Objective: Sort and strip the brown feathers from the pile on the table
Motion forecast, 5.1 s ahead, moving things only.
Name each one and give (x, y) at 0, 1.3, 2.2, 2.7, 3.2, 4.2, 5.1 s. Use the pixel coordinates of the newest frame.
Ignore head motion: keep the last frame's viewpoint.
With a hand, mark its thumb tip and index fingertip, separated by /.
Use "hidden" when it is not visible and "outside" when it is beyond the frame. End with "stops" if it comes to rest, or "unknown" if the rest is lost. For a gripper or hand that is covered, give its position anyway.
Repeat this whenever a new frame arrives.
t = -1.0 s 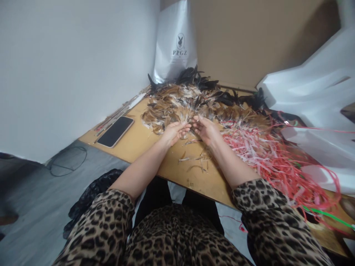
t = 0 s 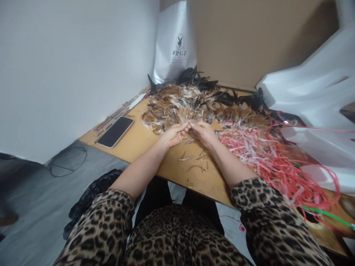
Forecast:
bunch of brown feathers: (184, 118) (190, 118) (192, 118) (189, 117) (185, 117) (178, 112) (184, 117)
left hand: (187, 125)/(189, 123) (191, 126)/(190, 130) (191, 130)/(191, 132) (189, 127)/(190, 129) (189, 125)/(190, 126) (181, 118)/(182, 119) (187, 124)/(188, 125)

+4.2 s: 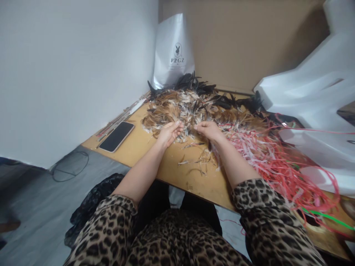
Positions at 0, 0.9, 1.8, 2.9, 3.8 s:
bunch of brown feathers: (176, 117) (183, 121) (183, 120) (179, 120) (190, 124)
left hand: (179, 123)/(181, 123) (185, 128)/(187, 129) (186, 127)/(188, 127) (183, 125)/(184, 127) (189, 133)/(188, 136)
right hand: (194, 128)/(195, 130) (198, 126)/(199, 127) (191, 125)/(194, 128) (193, 127)/(191, 127) (192, 137)/(195, 142)

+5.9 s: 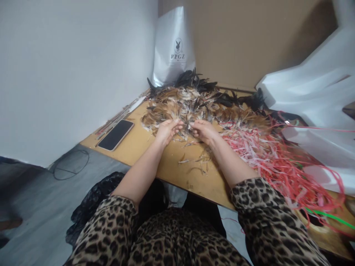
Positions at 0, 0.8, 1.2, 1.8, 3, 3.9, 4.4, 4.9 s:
bunch of brown feathers: (175, 115) (182, 120) (180, 118) (180, 119) (179, 117) (188, 121) stops
left hand: (178, 120)/(179, 121) (186, 127)/(187, 129) (184, 125)/(184, 127) (184, 125)/(184, 126) (184, 123)/(183, 127) (190, 130)/(190, 135) (191, 132)/(190, 137) (190, 129)/(189, 134)

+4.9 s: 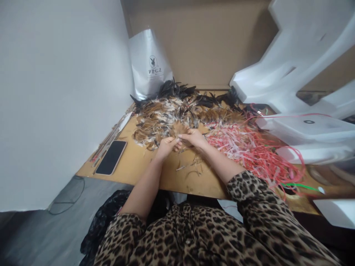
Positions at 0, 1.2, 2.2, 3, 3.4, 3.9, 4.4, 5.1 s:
bunch of brown feathers: (179, 132) (176, 134) (171, 133) (180, 138) (180, 140) (181, 148) (190, 152) (178, 134)
pale pink plastic strip: hidden (206, 149) (186, 142) (184, 145) (183, 147) (182, 152) (185, 149) (181, 144)
left hand: (180, 140)/(180, 143) (177, 141)/(179, 142) (173, 139)/(174, 138) (183, 145)/(182, 148) (184, 148)/(182, 152) (187, 156)/(184, 160) (190, 157)/(188, 161) (179, 141)/(180, 143)
right hand: (179, 135)/(182, 139) (202, 138)/(202, 140) (187, 141)/(188, 143) (186, 144)/(187, 146) (186, 144)/(185, 146) (182, 151)/(184, 152) (186, 148)/(186, 148) (183, 143)/(184, 143)

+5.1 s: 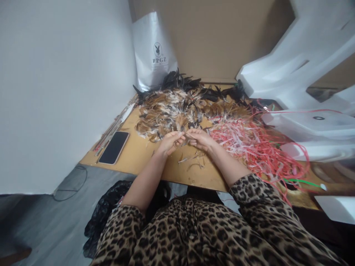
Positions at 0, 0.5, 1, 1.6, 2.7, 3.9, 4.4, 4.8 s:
bunch of brown feathers: (182, 126) (181, 127) (182, 128) (179, 127) (185, 131) (191, 135) (190, 133) (196, 140)
pale pink plastic strip: (185, 136) (184, 135) (185, 137) (183, 136) (186, 138) (190, 144) stops
left hand: (182, 133)/(183, 135) (183, 134)/(184, 136) (185, 136)/(185, 139) (183, 133)/(182, 136) (185, 139)/(184, 141) (187, 143)/(186, 148) (188, 141)/(186, 146) (192, 148)/(189, 152)
right hand: (187, 135)/(187, 136) (186, 130)/(186, 133) (185, 133)/(189, 137) (184, 135)/(186, 138) (188, 130)/(194, 136) (186, 136)/(193, 139) (183, 137)/(187, 140) (183, 130)/(179, 128)

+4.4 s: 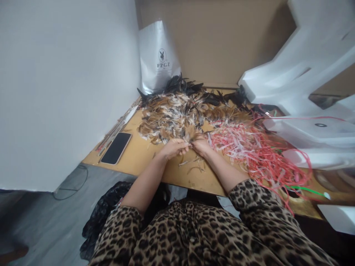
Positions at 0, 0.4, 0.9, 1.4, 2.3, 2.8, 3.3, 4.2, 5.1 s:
bunch of brown feathers: (191, 136) (197, 143) (182, 131) (188, 142) (181, 131) (188, 141) (187, 135) stops
pale pink plastic strip: (190, 146) (191, 149) (184, 140) (188, 145) (182, 139) (188, 145) (187, 140) stops
left hand: (189, 144)/(187, 149) (193, 151)/(190, 155) (184, 136)/(183, 141) (190, 149)/(188, 154) (183, 137)/(183, 142) (189, 149)/(187, 154) (187, 141)/(186, 144) stops
right hand: (184, 140)/(188, 143) (184, 132)/(181, 131) (185, 141)/(186, 143) (189, 142)/(190, 145) (184, 140)/(185, 142) (189, 144)/(190, 146) (187, 139)/(190, 139) (190, 136)/(193, 138) (189, 140)/(191, 140)

